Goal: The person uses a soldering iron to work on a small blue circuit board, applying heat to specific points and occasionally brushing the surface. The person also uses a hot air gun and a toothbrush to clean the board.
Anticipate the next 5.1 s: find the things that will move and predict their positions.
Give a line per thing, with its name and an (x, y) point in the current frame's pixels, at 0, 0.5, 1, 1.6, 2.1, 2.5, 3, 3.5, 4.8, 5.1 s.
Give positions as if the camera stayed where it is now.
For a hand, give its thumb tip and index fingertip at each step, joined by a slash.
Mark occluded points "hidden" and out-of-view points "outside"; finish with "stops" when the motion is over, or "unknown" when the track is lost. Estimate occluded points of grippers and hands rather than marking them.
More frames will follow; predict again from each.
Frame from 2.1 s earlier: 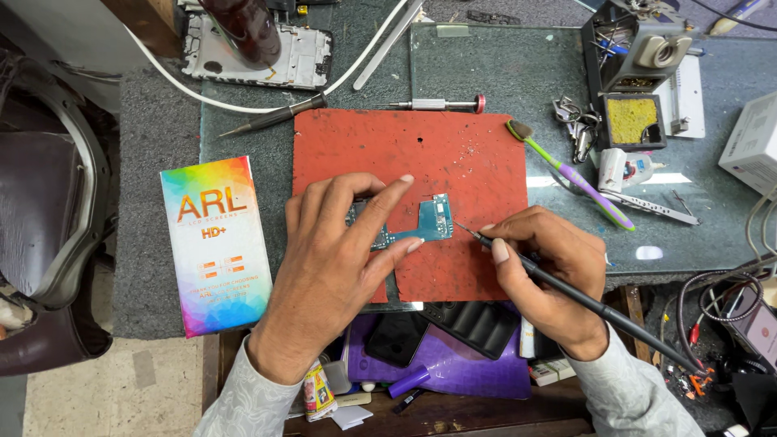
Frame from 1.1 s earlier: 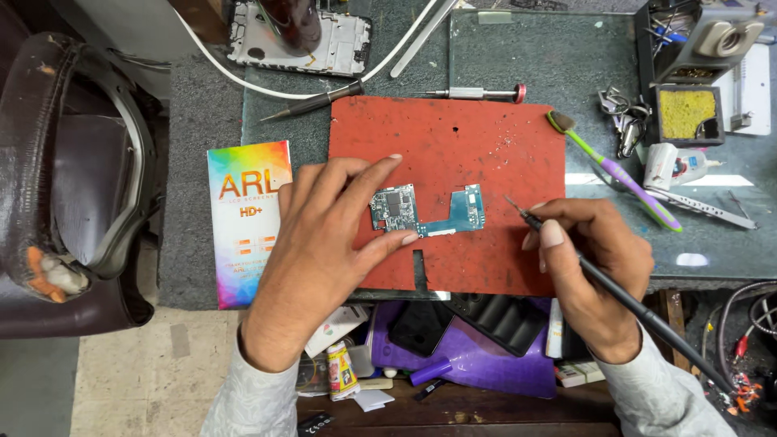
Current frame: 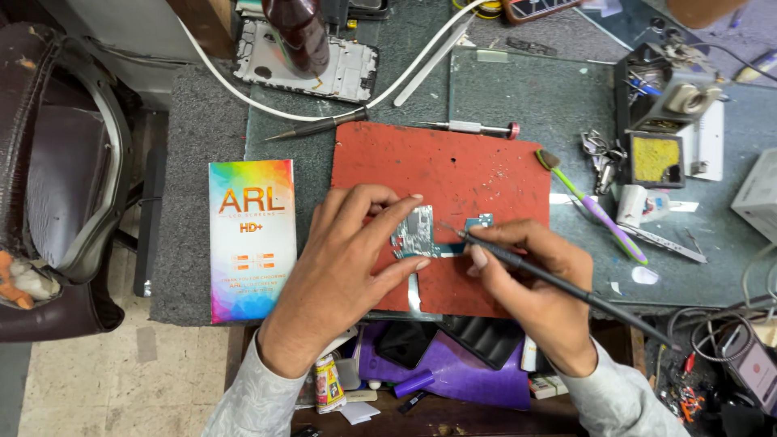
black soldering iron: (552, 279) (537, 291) (541, 295) (539, 305) (538, 306) (539, 307) (537, 305) (540, 309) stops
left hand: (423, 267)/(418, 200) (430, 275)/(415, 205) (428, 287)/(411, 207) (425, 282)/(417, 219) stops
right hand: (480, 252)/(481, 235) (466, 256)/(473, 239) (471, 260)/(483, 247) (463, 262)/(475, 251) (462, 262)/(474, 253) (462, 262)/(474, 252) (464, 263)/(476, 257) (464, 266)/(477, 260) (466, 269)/(478, 267) (466, 270)/(477, 267)

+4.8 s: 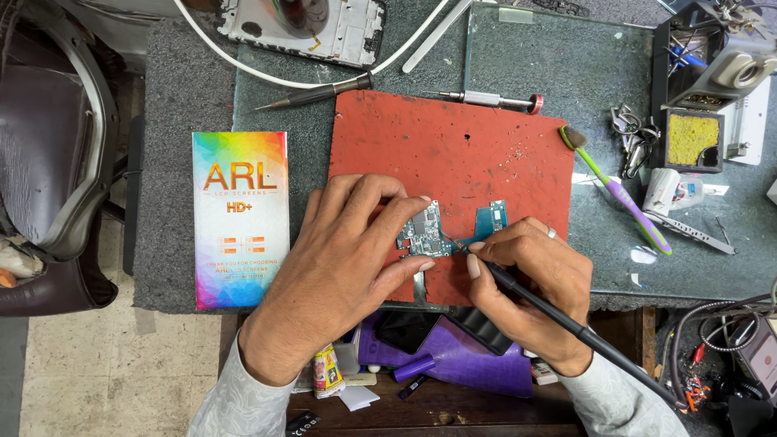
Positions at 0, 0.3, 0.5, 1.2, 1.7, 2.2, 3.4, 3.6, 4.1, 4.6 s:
black soldering iron: (551, 312) (551, 312) (551, 312) (553, 313) (554, 313) (545, 306) (536, 303) (536, 303) (548, 305) (600, 258)
left hand: (429, 271)/(421, 205) (429, 270)/(421, 204) (429, 271)/(421, 205) (430, 271)/(423, 203) (428, 272)/(423, 205) (427, 272)/(424, 204) (429, 271)/(422, 205) (430, 270)/(422, 203) (426, 273)/(423, 204) (438, 256)/(421, 185)
right hand: (473, 262)/(486, 260) (473, 262)/(486, 261) (472, 262)/(485, 260) (472, 261)/(485, 259) (471, 261)/(484, 260) (465, 257)/(477, 251) (461, 258)/(471, 243) (460, 256)/(471, 243) (468, 257)/(479, 250) (556, 240)/(535, 226)

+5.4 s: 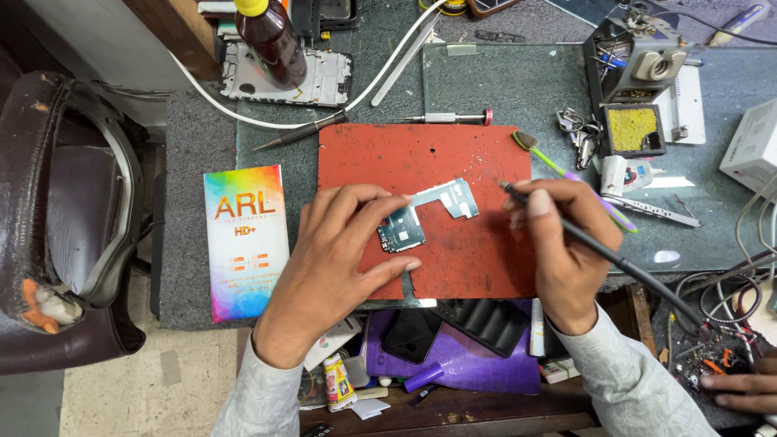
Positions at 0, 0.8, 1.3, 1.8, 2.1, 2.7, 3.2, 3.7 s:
black soldering iron: (592, 244) (513, 273) (517, 275) (519, 277) (519, 276) (521, 274) (526, 283) (529, 286)
left hand: (413, 266)/(403, 203) (405, 254)/(396, 181) (405, 252)/(398, 184) (406, 254)/(398, 187) (406, 254)/(399, 186) (405, 256)/(402, 183) (404, 258)/(410, 181) (405, 257)/(412, 182)
right hand: (539, 195)/(527, 184) (452, 243)/(451, 227) (458, 246)/(460, 239) (459, 246)/(461, 239) (463, 245)/(463, 236) (454, 241)/(455, 225) (445, 254)/(453, 241) (446, 255)/(451, 244)

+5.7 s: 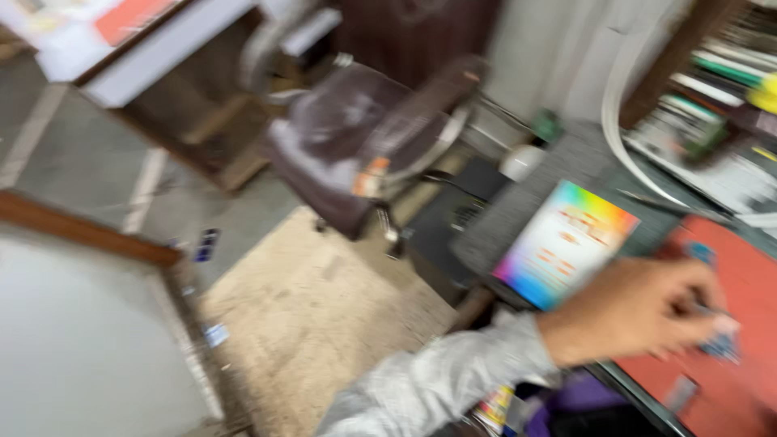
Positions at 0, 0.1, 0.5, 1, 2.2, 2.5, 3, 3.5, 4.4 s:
small blue circuit board: (711, 306) (669, 289) (711, 319) (698, 334) stops
left hand: (721, 326)/(702, 314) (683, 310)/(675, 294) (718, 363)/(734, 325) (701, 385)/(723, 345) (693, 399)/(729, 354) stops

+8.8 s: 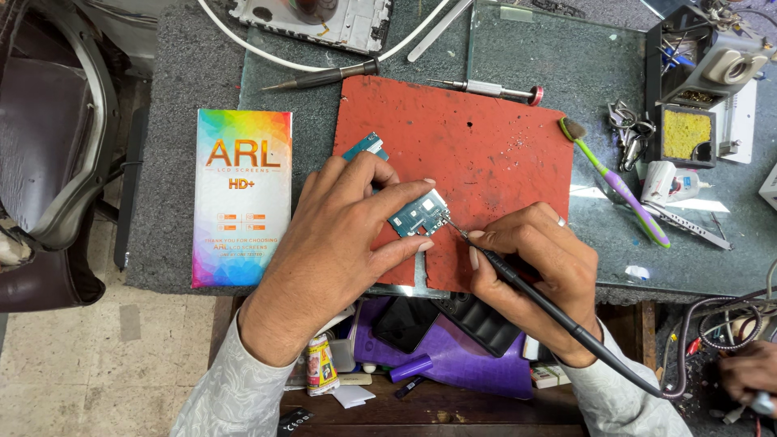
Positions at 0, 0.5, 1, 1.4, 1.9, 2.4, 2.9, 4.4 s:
small blue circuit board: (396, 187) (396, 188) (396, 186) (399, 188) (398, 185) (409, 192) (406, 206) (405, 206)
black soldering iron: (545, 306) (547, 306) (572, 282) (626, 241) (622, 244) (592, 269) (622, 258) (627, 266)
left hand: (428, 249)/(427, 188) (427, 250)/(429, 188) (425, 251)/(427, 189) (426, 251)/(428, 182) (428, 255)/(429, 183) (430, 262)/(434, 186) (459, 247)/(448, 178) (453, 246)/(446, 173)
right hand: (476, 251)/(485, 245) (476, 252)/(486, 245) (508, 242)/(512, 235) (591, 218)/(575, 230) (584, 223)/(569, 229) (530, 231)/(529, 222) (567, 199)/(581, 183) (572, 201)/(577, 192)

